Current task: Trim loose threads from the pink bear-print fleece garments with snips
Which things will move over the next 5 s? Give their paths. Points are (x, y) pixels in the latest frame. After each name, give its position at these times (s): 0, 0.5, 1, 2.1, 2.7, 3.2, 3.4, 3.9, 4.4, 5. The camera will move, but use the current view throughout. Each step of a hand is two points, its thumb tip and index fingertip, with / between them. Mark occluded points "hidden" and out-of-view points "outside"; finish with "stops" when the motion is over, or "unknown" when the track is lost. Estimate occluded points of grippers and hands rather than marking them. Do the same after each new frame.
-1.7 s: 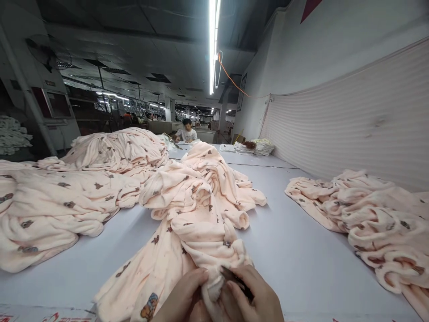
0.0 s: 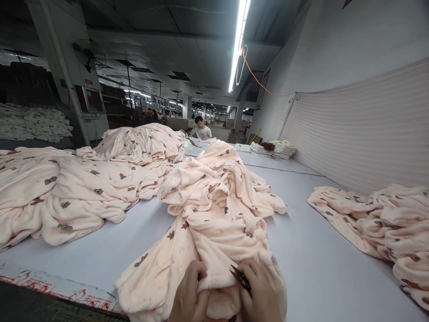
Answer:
black thread snips: (241, 278) (222, 285) (236, 273) (229, 278) (229, 272) (223, 270) (239, 282) (221, 302) (235, 246) (225, 264)
left hand: (203, 287)/(207, 283) (197, 287)/(204, 262) (205, 291)/(214, 272) (208, 279)/(212, 273) (208, 259)/(214, 271) (215, 267)/(221, 261) (213, 264)/(217, 256) (220, 244)/(223, 236) (162, 299)/(162, 284) (197, 281)/(198, 272)
right hand: (244, 284)/(236, 277) (227, 287)/(219, 280) (234, 279)/(227, 274) (229, 279)/(224, 271) (225, 273)/(220, 265) (227, 278)/(223, 266) (232, 278)/(227, 272) (205, 305)/(206, 290) (228, 245)/(226, 235) (216, 260)/(214, 252)

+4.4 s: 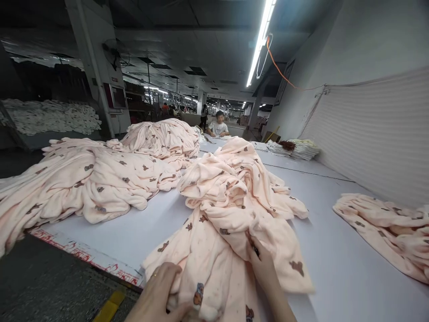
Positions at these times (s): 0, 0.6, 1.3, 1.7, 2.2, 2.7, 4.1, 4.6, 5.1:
black thread snips: (254, 247) (246, 263) (235, 273) (244, 270) (236, 266) (242, 268) (229, 292) (231, 286) (234, 280)
pink bear-print fleece garment bundle: (223, 228) (224, 225) (222, 225) (222, 225) (221, 222) (223, 223) (212, 224) stops
left hand: (184, 286)/(184, 272) (216, 275)/(218, 266) (208, 266)/(213, 265) (215, 261)/(219, 261) (217, 257)/(219, 257) (214, 255)/(221, 260) (203, 283)/(207, 288) (205, 285)/(209, 282) (206, 261)/(217, 270)
right hand: (247, 244)/(244, 234) (237, 258)/(235, 250) (241, 280)/(236, 266) (244, 271)/(238, 259) (234, 271)/(231, 259) (234, 267)/(229, 261) (219, 290)/(222, 286) unknown

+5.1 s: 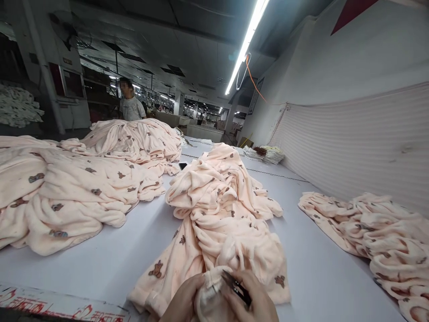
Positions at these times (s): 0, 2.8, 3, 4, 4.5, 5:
black thread snips: (237, 288) hidden (206, 272) (196, 268) (188, 274) (180, 279)
pink bear-print fleece garment bundle: (211, 233) (210, 236) (211, 235) (204, 230) (201, 229) (209, 227)
left hand: (212, 276)/(223, 283) (154, 290)/(166, 284) (169, 280)/(177, 272) (173, 264)/(180, 261) (169, 250)/(187, 251) (134, 270)/(138, 263)

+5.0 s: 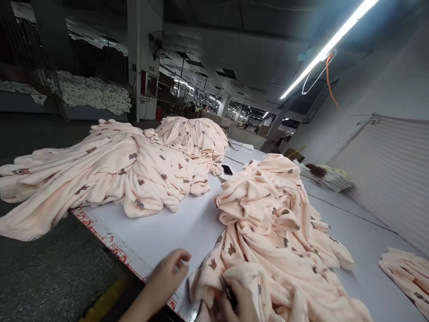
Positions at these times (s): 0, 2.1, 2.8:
black thread snips: (229, 293) hidden (256, 284)
left hand: (193, 264)/(194, 257) (234, 273)/(242, 280) (231, 254)/(251, 263)

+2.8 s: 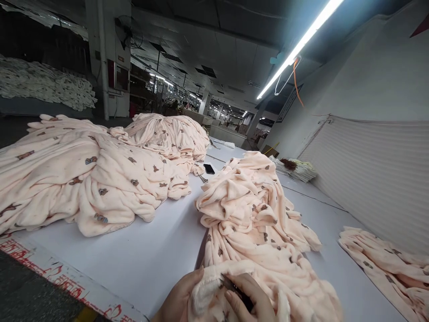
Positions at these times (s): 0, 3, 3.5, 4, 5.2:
black thread snips: (238, 292) hidden hidden (212, 263) (225, 273)
pink bear-print fleece garment bundle: (248, 246) (226, 191) (227, 206) (230, 232) (228, 221)
right hand: (228, 288)/(225, 278) (237, 219)/(237, 207) unknown

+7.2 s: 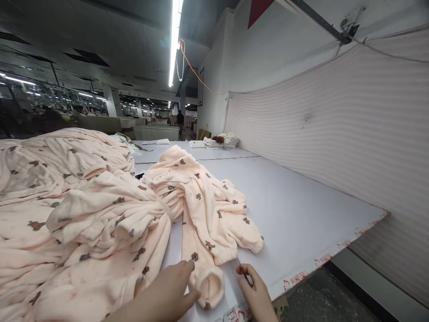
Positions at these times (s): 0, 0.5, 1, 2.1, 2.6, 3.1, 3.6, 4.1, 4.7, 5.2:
black thread snips: (247, 277) (222, 269) (218, 276) (238, 251) (227, 259) (227, 255) (227, 259) (235, 250) (229, 258) (262, 240)
pink bear-print fleece garment bundle: (198, 206) (200, 202) (198, 201) (199, 196) (199, 197) (198, 197) (198, 197) (198, 198) (200, 198) (195, 190)
left hand: (191, 286)/(191, 280) (200, 280)/(211, 277) (199, 268)/(208, 268) (217, 264)/(213, 254) (207, 259)/(214, 249) (204, 260)/(214, 250) (206, 261)/(213, 250) (216, 252)/(219, 258) (213, 248)/(218, 253) (196, 269)/(197, 270)
right hand: (239, 276)/(235, 272) (219, 267)/(218, 266) (212, 277)/(208, 268) (232, 247)/(228, 250) (228, 261)/(224, 248) (229, 257)/(224, 249) (228, 259)/(223, 250) (231, 248)/(234, 253) (227, 257)/(221, 252) (255, 237)/(255, 246)

